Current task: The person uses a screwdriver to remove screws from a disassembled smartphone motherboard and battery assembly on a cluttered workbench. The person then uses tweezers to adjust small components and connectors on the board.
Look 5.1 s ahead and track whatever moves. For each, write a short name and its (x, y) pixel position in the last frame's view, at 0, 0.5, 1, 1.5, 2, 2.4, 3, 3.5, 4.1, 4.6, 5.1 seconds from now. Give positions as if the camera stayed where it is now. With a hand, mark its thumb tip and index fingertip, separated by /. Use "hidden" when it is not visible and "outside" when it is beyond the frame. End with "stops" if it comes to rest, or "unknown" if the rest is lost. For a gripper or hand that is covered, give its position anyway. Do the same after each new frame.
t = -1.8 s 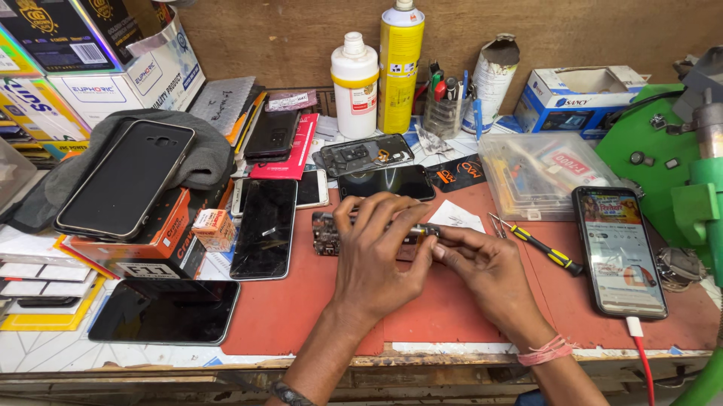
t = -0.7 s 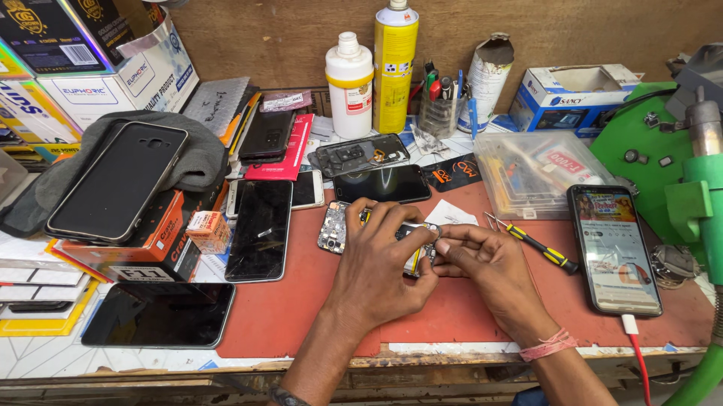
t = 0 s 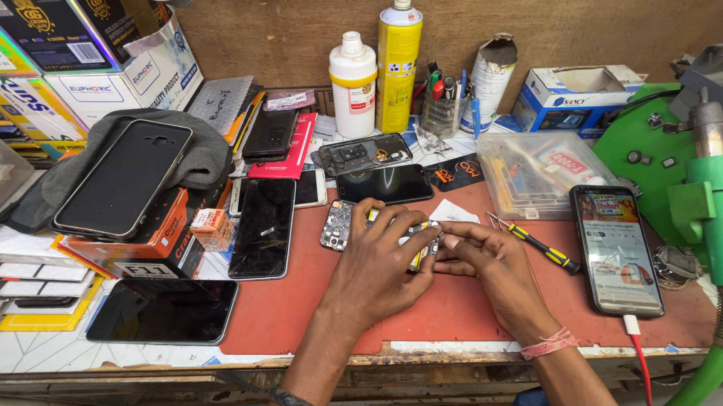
left hand: (429, 261)/(434, 230) (432, 251)/(430, 221) (429, 263)/(438, 234) (429, 261)/(428, 212) (428, 264)/(430, 218) (422, 244)/(416, 226) (425, 245)/(417, 225) (420, 241)/(414, 223) (420, 245)/(415, 226) (414, 236)/(418, 222) (412, 235)/(419, 225)
right hand: (452, 240)/(438, 232) (451, 243)/(440, 226) (445, 248)/(440, 229) (441, 250)/(442, 234) (438, 248)/(429, 237) (434, 254)/(430, 234) (433, 262)/(428, 241) (429, 258)/(422, 242) (432, 266)/(425, 250) (432, 257)/(424, 247) (432, 249)/(423, 241)

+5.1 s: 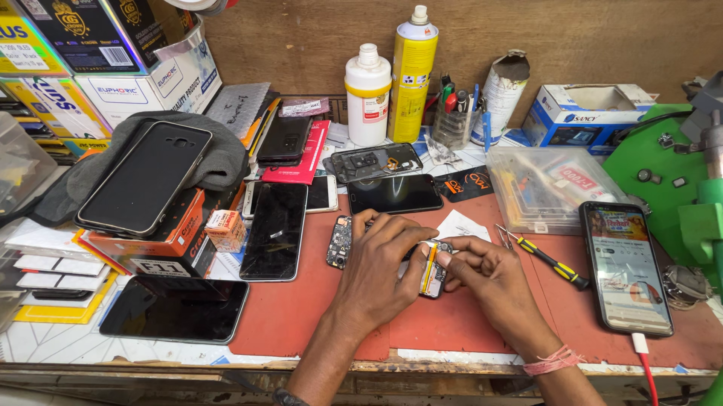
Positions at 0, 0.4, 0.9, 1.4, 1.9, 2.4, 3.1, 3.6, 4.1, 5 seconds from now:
opened smartphone with exposed board and battery: (387, 255) (391, 256) (398, 255) (398, 256) (398, 256) (396, 259) (399, 253) (413, 234) (410, 245) (395, 256)
black plastic phone speaker cover: hidden hidden hidden hidden hidden hidden hidden (366, 242) (377, 250) (405, 267)
left hand: (425, 245)/(432, 235) (433, 269)/(436, 234) (440, 295)/(446, 223) (444, 296)/(447, 225) (451, 305)/(444, 222) (438, 306)/(443, 220) (335, 228)/(348, 197) (370, 245)/(355, 214) (353, 222)/(354, 199) (425, 254)/(436, 242)
right hand: (442, 259)/(433, 251) (449, 255)/(440, 252) (454, 261)/(448, 236) (450, 262)/(447, 236) (459, 257)/(449, 238) (448, 275)/(447, 237) (408, 281)/(438, 231) (427, 263)/(463, 222) (419, 272)/(451, 225) (457, 256)/(455, 232)

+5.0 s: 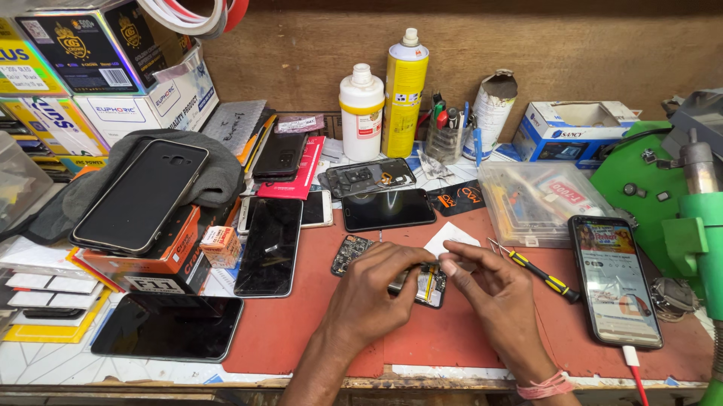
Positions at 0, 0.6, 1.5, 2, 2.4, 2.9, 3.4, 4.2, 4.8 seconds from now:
black plastic phone speaker cover: (398, 283) (428, 267) (452, 252) (461, 255) (455, 259) (439, 266) (419, 263) (422, 268) (450, 259)
left hand: (417, 269)/(428, 258) (414, 265)/(421, 249) (416, 279)/(418, 243) (409, 276)/(418, 248) (400, 274)/(414, 245) (427, 275)/(423, 268) (415, 252)/(406, 254) (424, 261)/(416, 235) (412, 251)/(408, 234)
right hand: (449, 271)/(447, 247) (431, 286)/(432, 268) (457, 281)/(451, 242) (450, 277)/(460, 233) (440, 289)/(459, 234) (430, 300)/(444, 237) (438, 276)/(445, 257) (424, 303)/(438, 235) (434, 280)/(462, 247)

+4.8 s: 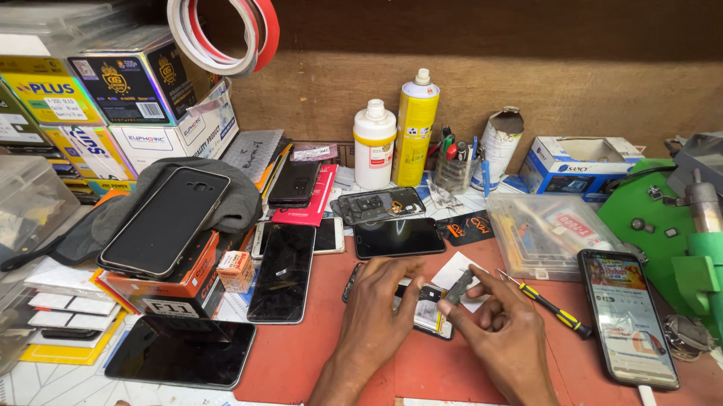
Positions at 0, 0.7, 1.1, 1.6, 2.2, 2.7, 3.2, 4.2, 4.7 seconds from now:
black plastic phone speaker cover: (459, 288) (458, 297) (451, 306) stops
left hand: (423, 279)/(419, 262) (429, 299)/(432, 293) (427, 299)/(432, 292) (439, 302)/(438, 289) (446, 325)/(443, 299) (446, 326)/(444, 303) (445, 325)/(444, 306) (437, 313)/(426, 275) (450, 306)/(432, 276)
right hand: (443, 308)/(470, 276) (451, 318)/(461, 278) (440, 330)/(455, 278) (438, 333)/(449, 281) (461, 329)/(452, 285) (464, 327)/(453, 289) (460, 324)/(453, 291) (444, 340)/(460, 291) (441, 337)/(450, 289)

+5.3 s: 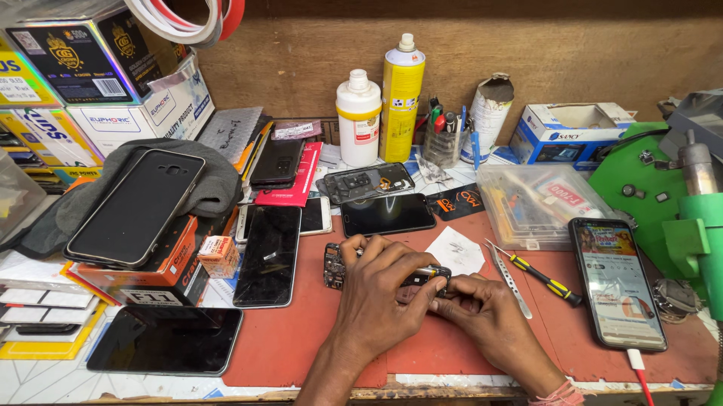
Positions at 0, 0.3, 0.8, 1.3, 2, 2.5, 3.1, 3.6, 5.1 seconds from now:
left hand: (441, 285)/(431, 268) (440, 285)/(430, 269) (437, 275)/(429, 262) (437, 274)/(429, 260) (439, 275)/(430, 260) (440, 279)/(430, 261) (438, 279)/(432, 260) (435, 277)/(429, 255) (432, 306)/(425, 226)
right hand: (434, 305)/(431, 296) (433, 305)/(430, 296) (433, 306)/(427, 293) (433, 305)/(427, 287) (432, 309)/(430, 295) (430, 310)/(432, 290) (435, 306)/(431, 289) (430, 308)/(429, 288) (452, 286)/(449, 262)

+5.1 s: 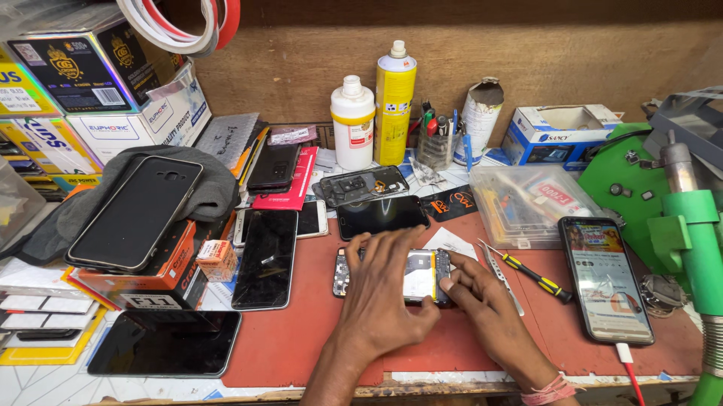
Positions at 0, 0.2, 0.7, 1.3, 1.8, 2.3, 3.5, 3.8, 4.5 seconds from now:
small metal bracket plate: hidden hidden hidden hidden hidden hidden (377, 194) (383, 261) (410, 253)
yellow and black screwdriver: (531, 273) (531, 273) (531, 273) (524, 267) (512, 258) (500, 258) stops
left hand: (426, 303)/(418, 225) (430, 310)/(423, 232) (431, 312)/(431, 267) (428, 305)/(425, 261) (429, 301)/(426, 260) (381, 262)/(385, 242) (312, 252)/(320, 237) (352, 238)/(357, 234) (399, 263)/(402, 245)
right hand: (446, 284)/(443, 261) (448, 280)/(447, 255) (452, 277)/(453, 259) (510, 269)/(510, 254) (507, 263)/(511, 254) (437, 224)/(434, 214) (379, 198)/(381, 187) (408, 265)/(404, 253) (423, 263)/(432, 238)

